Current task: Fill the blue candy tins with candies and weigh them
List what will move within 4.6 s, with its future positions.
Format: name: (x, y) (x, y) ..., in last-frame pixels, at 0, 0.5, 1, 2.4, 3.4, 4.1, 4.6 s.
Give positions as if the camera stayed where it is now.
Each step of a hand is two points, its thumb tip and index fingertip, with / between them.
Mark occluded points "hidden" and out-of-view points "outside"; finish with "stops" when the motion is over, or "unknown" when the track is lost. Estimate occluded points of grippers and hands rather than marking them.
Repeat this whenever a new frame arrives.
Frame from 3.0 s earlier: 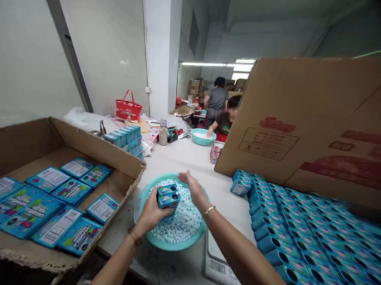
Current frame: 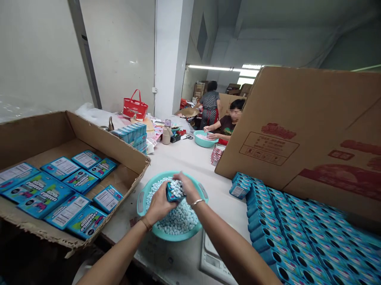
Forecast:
blue candy tin: (175, 187) (168, 187) (168, 187) (227, 221) (225, 230) stops
blue candy tin: (174, 196) (168, 196) (169, 197) (233, 234) (212, 252) (179, 251) (180, 253)
left hand: (175, 202)/(171, 184) (169, 204)/(166, 186) (178, 204)/(170, 184) (240, 247)/(230, 214) (216, 260)/(213, 238) (184, 256)/(180, 252) (174, 270)/(162, 245)
right hand: (183, 170)/(176, 176) (180, 179)/(177, 182) (193, 175)/(182, 174) (245, 231)/(243, 214) (244, 225)/(239, 218) (168, 207)/(169, 205) (184, 182)/(182, 184)

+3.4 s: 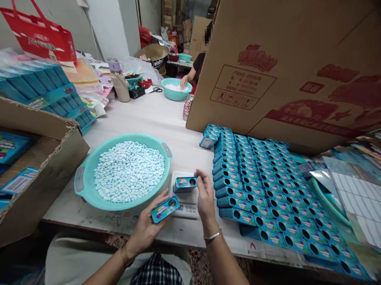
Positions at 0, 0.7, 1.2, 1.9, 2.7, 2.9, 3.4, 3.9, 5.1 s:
blue candy tin: (165, 210) (136, 215) stops
handful of pale blue candies: hidden hidden (135, 159) (208, 175) (210, 173) (224, 174) stops
left hand: (169, 214)/(169, 195) (141, 216)/(140, 213) (131, 231)/(117, 215) (192, 189)/(193, 171) (194, 188)/(196, 174) (189, 186)/(187, 166) (180, 180)/(182, 169) (191, 179)/(193, 180) (152, 160)/(151, 160)
right hand: (200, 178)/(198, 171) (119, 178)/(124, 174) (137, 146)/(133, 149) (216, 162)/(212, 166) (217, 157)/(214, 164) (228, 161)/(227, 167) stops

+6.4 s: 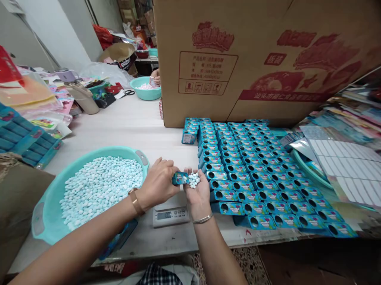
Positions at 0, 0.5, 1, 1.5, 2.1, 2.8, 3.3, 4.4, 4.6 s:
blue candy tin: (180, 179) (171, 183) (165, 188) (174, 183) (190, 141) stops
blue candy tin: (118, 240) (118, 240) (118, 240) (118, 240) (118, 240) (118, 240) (124, 256) (163, 188) (163, 188)
handful of pale blue candies: (193, 180) (205, 181) (211, 186) (212, 188) (212, 189) (193, 196) (198, 201) (197, 175) (194, 175)
left hand: (177, 181)/(179, 179) (175, 188)/(171, 180) (156, 184)/(147, 153) (179, 191)/(179, 172) (192, 137)/(189, 139) (110, 264)/(99, 237) (115, 273)/(105, 248) (152, 203)/(142, 177) (161, 199)/(154, 174)
right hand: (198, 170)/(197, 171) (209, 170)/(207, 172) (213, 172)/(213, 176) (214, 176)/(214, 179) (213, 177)/(212, 181) (194, 183)/(194, 186) (198, 188)/(199, 191) (201, 163)/(198, 166) (197, 161)/(195, 166)

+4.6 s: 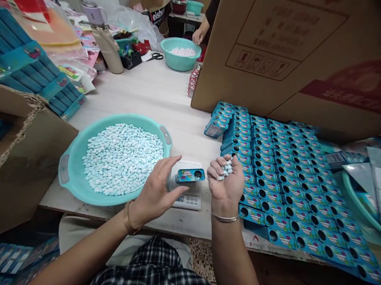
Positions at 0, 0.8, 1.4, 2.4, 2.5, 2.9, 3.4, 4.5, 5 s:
blue candy tin: (190, 176) (221, 181) (211, 171) (195, 174) (195, 174) (195, 174) (207, 171) (199, 169) (192, 172)
handful of pale blue candies: (226, 169) (225, 180) (217, 177) (238, 186) (237, 186) (238, 188) (226, 179) (229, 182) (232, 183)
left hand: (185, 185)/(184, 158) (207, 178)/(219, 173) (200, 171)/(207, 171) (185, 170)/(182, 135) (190, 173)/(189, 137) (208, 183)/(213, 149) (199, 174)/(201, 169) (194, 174)/(194, 167) (184, 158)/(182, 133)
right hand: (233, 155)/(231, 160) (231, 169)/(231, 169) (224, 168)/(225, 168) (248, 175)/(246, 176) (248, 176)/(246, 177) (248, 176)/(246, 178) (235, 170)/(234, 169) (237, 171)/(236, 171) (241, 172)/(240, 172)

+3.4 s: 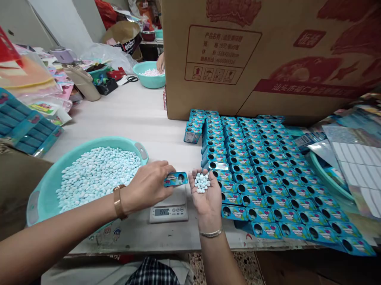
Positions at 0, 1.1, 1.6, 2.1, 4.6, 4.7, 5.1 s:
blue candy tin: (176, 180) (172, 178) (160, 184) (160, 184) hidden hidden hidden
left hand: (170, 184)/(173, 179) (169, 185)/(169, 177) (148, 172)/(145, 149) (171, 182)/(171, 161) unknown
right hand: (210, 172)/(207, 171) (211, 173)/(209, 173) (214, 173)/(212, 173) (213, 174)/(212, 174) (60, 194)/(75, 183) (33, 206)/(52, 194) outside

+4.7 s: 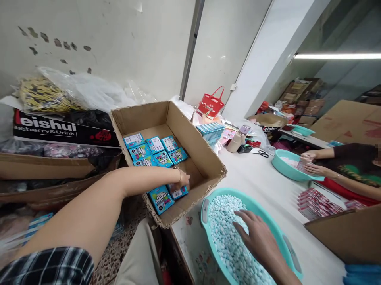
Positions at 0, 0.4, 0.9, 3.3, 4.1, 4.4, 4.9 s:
blue candy tin: (179, 190) (173, 151) (142, 164) (248, 256) (261, 227) (260, 252) (243, 205)
blue candy tin: (161, 199) (161, 199) (164, 201) (283, 260) (254, 231) (248, 230) (233, 187)
left hand: (182, 193)/(185, 188) (169, 155)/(176, 149) (148, 168)/(144, 159) (249, 253)/(251, 258) (249, 253)/(284, 253) (238, 242)/(269, 220) (248, 218)/(235, 188)
right hand: (232, 219)/(232, 216) (169, 198)/(173, 194) (158, 195)/(167, 195) (303, 265)/(289, 257) (255, 223)/(263, 223) (261, 218)/(265, 222) (228, 258)/(223, 248)

